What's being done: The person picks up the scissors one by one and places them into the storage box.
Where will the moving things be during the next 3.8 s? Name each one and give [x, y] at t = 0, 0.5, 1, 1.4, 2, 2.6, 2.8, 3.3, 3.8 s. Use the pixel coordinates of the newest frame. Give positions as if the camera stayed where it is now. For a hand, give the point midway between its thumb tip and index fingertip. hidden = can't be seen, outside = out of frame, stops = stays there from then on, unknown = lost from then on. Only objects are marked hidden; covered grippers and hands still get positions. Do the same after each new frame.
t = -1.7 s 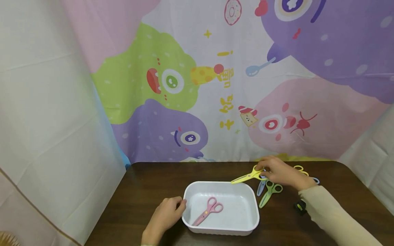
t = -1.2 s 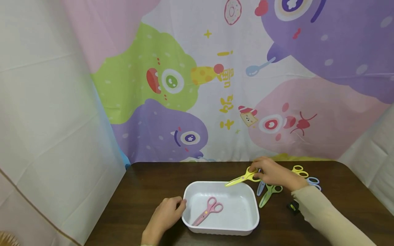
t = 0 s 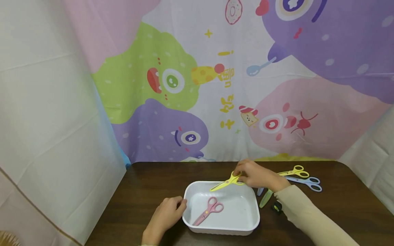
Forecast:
yellow scissors: [228, 182] [223, 186] [217, 189] [214, 191] [209, 196] [205, 201] [205, 203] [204, 209] [204, 210]
right hand: [232, 175] [227, 178] [222, 180] [219, 182] [215, 185] [209, 192] [210, 194] [210, 199] [210, 200]

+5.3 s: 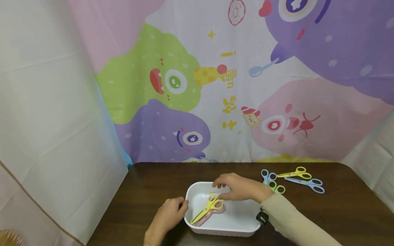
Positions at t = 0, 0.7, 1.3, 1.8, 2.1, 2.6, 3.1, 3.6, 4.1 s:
right hand: [213, 189] [223, 181] [235, 176] [247, 174] [254, 172] [263, 175] [265, 181] [266, 185] [270, 190]

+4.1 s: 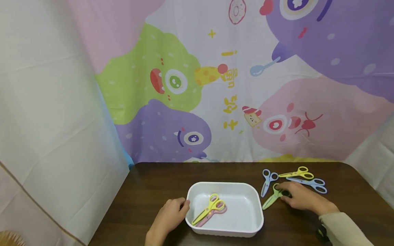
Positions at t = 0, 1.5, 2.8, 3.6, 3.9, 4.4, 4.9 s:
green scissors: [275, 195] [276, 198] [278, 194] [278, 188] [275, 185] [272, 183] [267, 180]
right hand: [272, 190] [277, 193] [281, 188] [280, 183] [278, 181] [274, 176] [268, 173]

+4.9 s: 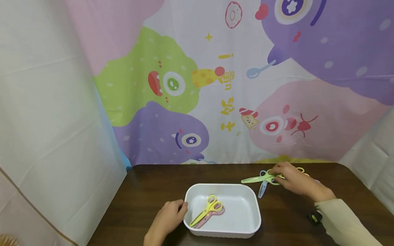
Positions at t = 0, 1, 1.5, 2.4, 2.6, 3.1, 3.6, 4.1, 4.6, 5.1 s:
green scissors: [262, 178] [245, 178] [238, 180] [226, 186] [224, 186] [217, 190] [212, 194] [209, 197] [206, 203] [205, 207]
right hand: [265, 174] [249, 174] [242, 175] [231, 179] [229, 180] [223, 182] [219, 185] [215, 188] [212, 193] [211, 196]

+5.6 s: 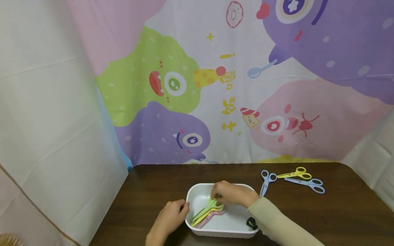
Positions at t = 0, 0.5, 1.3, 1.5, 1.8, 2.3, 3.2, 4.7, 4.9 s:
right hand: [212, 197] [213, 195] [221, 182] [225, 177] [233, 170] [245, 162] [253, 164] [254, 174] [255, 174]

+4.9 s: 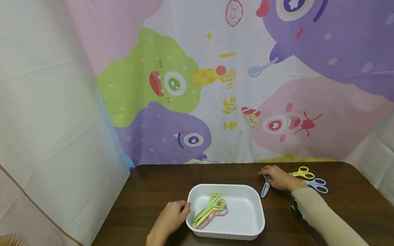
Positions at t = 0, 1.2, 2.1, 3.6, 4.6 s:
light blue scissors: [267, 184] [268, 187] [267, 188] [271, 189] [282, 179]
right hand: [257, 174] [261, 180] [264, 181] [268, 186] [266, 176]

